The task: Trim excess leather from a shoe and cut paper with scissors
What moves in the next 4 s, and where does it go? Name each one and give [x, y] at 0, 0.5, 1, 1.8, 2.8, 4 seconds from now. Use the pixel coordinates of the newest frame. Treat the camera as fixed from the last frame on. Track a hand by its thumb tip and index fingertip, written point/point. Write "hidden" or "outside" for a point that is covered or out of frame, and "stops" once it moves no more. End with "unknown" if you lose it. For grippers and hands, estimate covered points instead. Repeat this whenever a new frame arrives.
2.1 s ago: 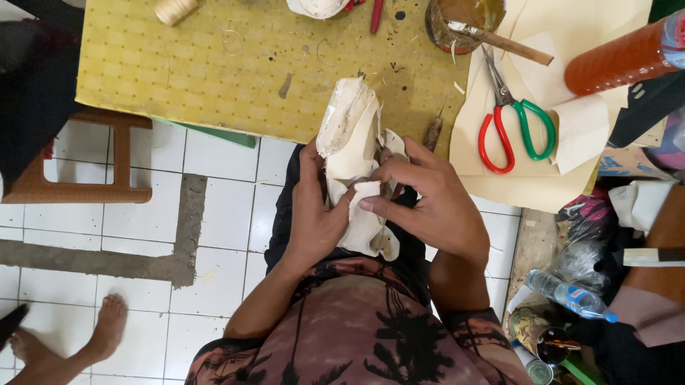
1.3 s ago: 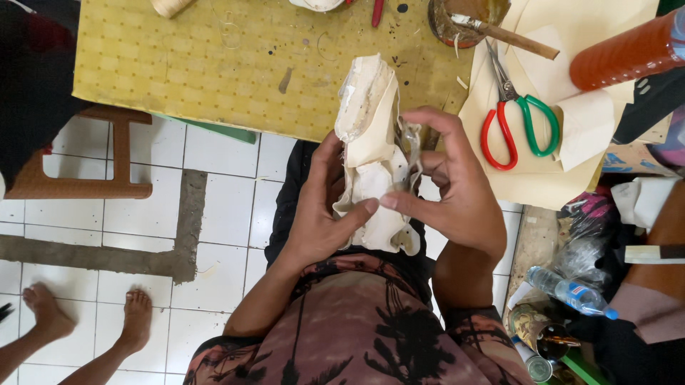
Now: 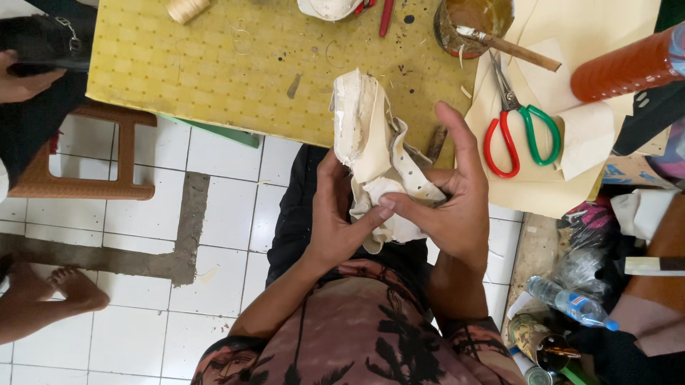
left hand: [390, 210]/[350, 148] [369, 212]/[317, 155] [357, 209]/[312, 156] [362, 191]/[354, 169] [359, 183]/[357, 177] [370, 188]/[333, 128]
right hand: [381, 204]/[442, 115] [381, 211]/[450, 111] [375, 215]/[439, 112] [377, 197]/[432, 106] [373, 185]/[411, 98] [385, 191]/[419, 106]

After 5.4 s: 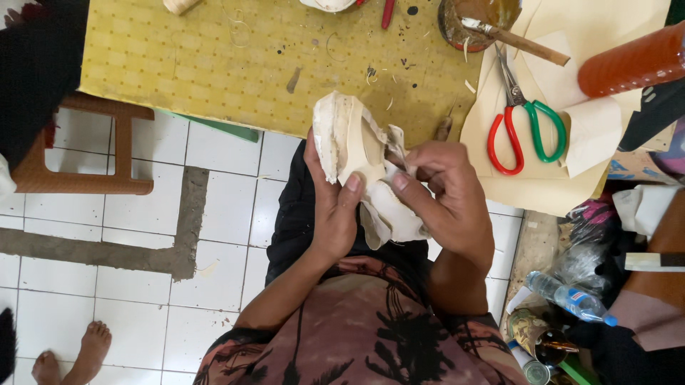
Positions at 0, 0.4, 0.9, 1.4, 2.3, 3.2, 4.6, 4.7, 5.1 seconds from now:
cream leather shoe: [364, 166] [357, 163] [355, 164] [359, 165] [366, 162] [359, 176] [342, 130] [340, 131] [316, 150]
scissors with red and green handles: [518, 111] [518, 111] [518, 111] [518, 111] [518, 111] [510, 104] [427, 95] [419, 97] [422, 112]
left hand: [354, 181]/[311, 130] [339, 182]/[301, 143] [336, 184]/[297, 144] [344, 189]/[307, 143] [357, 179]/[326, 128] [356, 197]/[346, 129] [336, 139]/[349, 91] [330, 138]/[342, 98] [297, 205]/[306, 205]
right hand: [404, 185]/[415, 162] [378, 195]/[384, 175] [376, 204]/[388, 174] [371, 196]/[405, 149] [373, 184]/[414, 125] [510, 147]/[530, 114] [392, 122]/[418, 83] [388, 123]/[415, 83] [391, 135]/[420, 110]

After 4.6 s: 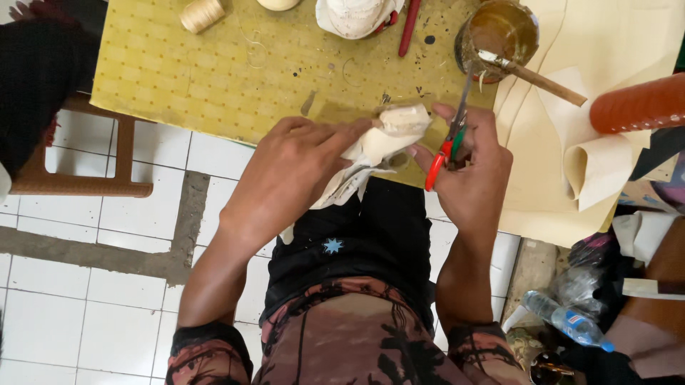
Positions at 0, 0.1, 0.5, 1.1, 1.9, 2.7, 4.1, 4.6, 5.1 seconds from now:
cream leather shoe: [359, 160] [357, 162] [330, 177] [330, 179] [358, 215] [365, 229] [379, 229] [384, 229] [378, 230]
scissors with red and green handles: [452, 137] [443, 139] [445, 153] [448, 174] [473, 328] [475, 314] [475, 315] [473, 315] [470, 312]
left hand: [352, 169]/[369, 124] [346, 168]/[362, 131] [311, 236]/[319, 234] [329, 208]/[359, 178] [390, 252]/[383, 217] [417, 276]/[417, 229] [406, 275]/[410, 242] [404, 276]/[404, 241] [402, 271]/[417, 243]
right hand: [409, 154]/[438, 118] [405, 155]/[434, 118] [406, 166]/[438, 144] [407, 173]/[437, 154] [511, 371]/[415, 318] [526, 358]/[425, 321] [531, 364]/[424, 330] [528, 367]/[423, 325] [510, 364]/[422, 325]

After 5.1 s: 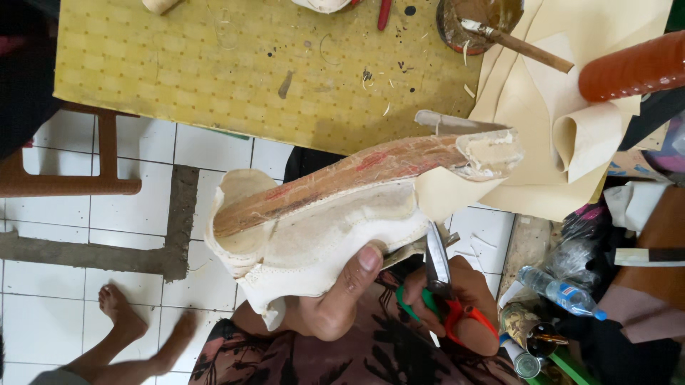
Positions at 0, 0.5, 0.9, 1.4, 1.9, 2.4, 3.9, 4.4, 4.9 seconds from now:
cream leather shoe: [351, 214] [352, 214] [352, 215] [347, 217] [347, 218] [348, 222] [346, 226] stops
scissors with red and green handles: [442, 294] [444, 295] [445, 299] [444, 299] [445, 304] [447, 305] [459, 310] [464, 312] [464, 317]
left hand: [377, 255]/[393, 226] [377, 256]/[394, 227] [376, 259]/[390, 222] [371, 260]/[391, 222] [369, 259]/[392, 215] [371, 270]/[397, 226] [371, 279]/[386, 240] [368, 277]/[377, 238] [370, 282]/[386, 237]
right hand: [488, 344]/[403, 308] [502, 344]/[406, 312] [501, 346]/[408, 319] [492, 341]/[407, 313] [501, 350]/[408, 320] [501, 354]/[410, 319] [512, 357]/[417, 328] [503, 358]/[424, 325] [522, 356]/[422, 335]

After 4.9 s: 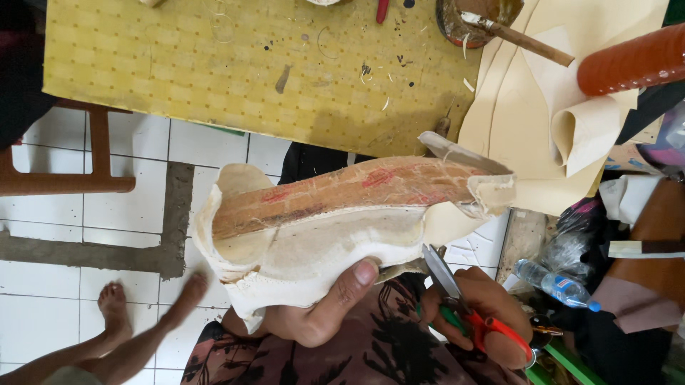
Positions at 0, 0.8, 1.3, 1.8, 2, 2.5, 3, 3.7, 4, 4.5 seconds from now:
cream leather shoe: [342, 225] [338, 226] [339, 224] [340, 224] [337, 225] [326, 222] [329, 224] [318, 150] [332, 96] [306, 85]
scissors with red and green handles: [463, 310] [469, 308] [469, 306] [471, 306] [470, 306] [465, 305] [461, 302] [408, 233] [386, 251] [412, 239]
left hand: [369, 277]/[384, 231] [371, 279]/[383, 227] [374, 272]/[393, 222] [372, 277]/[396, 225] [371, 272]/[388, 224] [364, 266]/[375, 219] [366, 273]/[382, 218] [281, 184]/[310, 152] [267, 124]/[314, 104] [177, 178]/[190, 151]
right hand: [522, 349]/[421, 329] [508, 352]/[430, 319] [517, 345]/[429, 323] [511, 349]/[430, 319] [506, 349]/[432, 318] [508, 340]/[429, 320] [490, 345]/[427, 315] [392, 245]/[401, 230] [377, 267]/[379, 251] [401, 254]/[408, 241]

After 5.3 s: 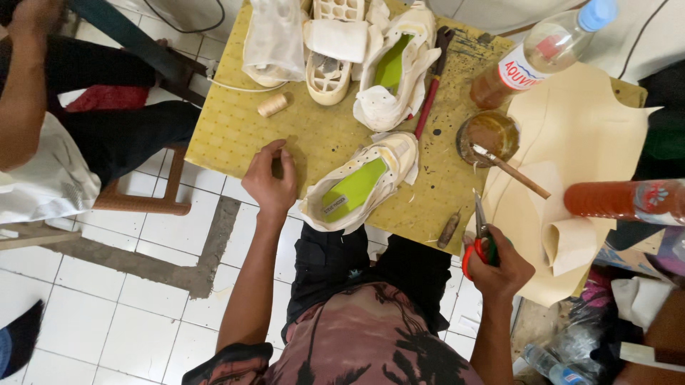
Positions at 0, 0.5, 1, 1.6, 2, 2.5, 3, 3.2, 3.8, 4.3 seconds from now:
cream leather shoe: [360, 184] [360, 184] [360, 184] [364, 182] [355, 179] [352, 174] [336, 183] [311, 183] [305, 165] [307, 165]
scissors with red and green handles: [479, 241] [484, 242] [486, 239] [482, 236] [477, 231] [474, 220] [475, 214] [472, 201] [475, 193] [475, 193]
small awl with brown handle: [449, 229] [449, 229] [449, 229] [449, 229] [449, 229] [449, 229] [449, 229] [449, 229] [452, 221] [441, 184]
left hand: [285, 156]/[285, 149] [286, 159]/[286, 149] [295, 162]/[291, 149] [351, 242]/[324, 175] [343, 223]/[311, 167] [340, 214]/[307, 165] [321, 220]/[286, 176] [300, 224]/[262, 191] [318, 213]/[264, 198] [302, 221]/[264, 190]
right hand: [473, 244]/[489, 236] [473, 241]/[495, 236] [474, 240]/[495, 234] [473, 241]/[495, 233] [466, 239]/[487, 222] [464, 230]/[478, 212] [469, 232]/[478, 207] [469, 222]/[476, 197] [432, 235]/[447, 209] [423, 210]/[428, 189]

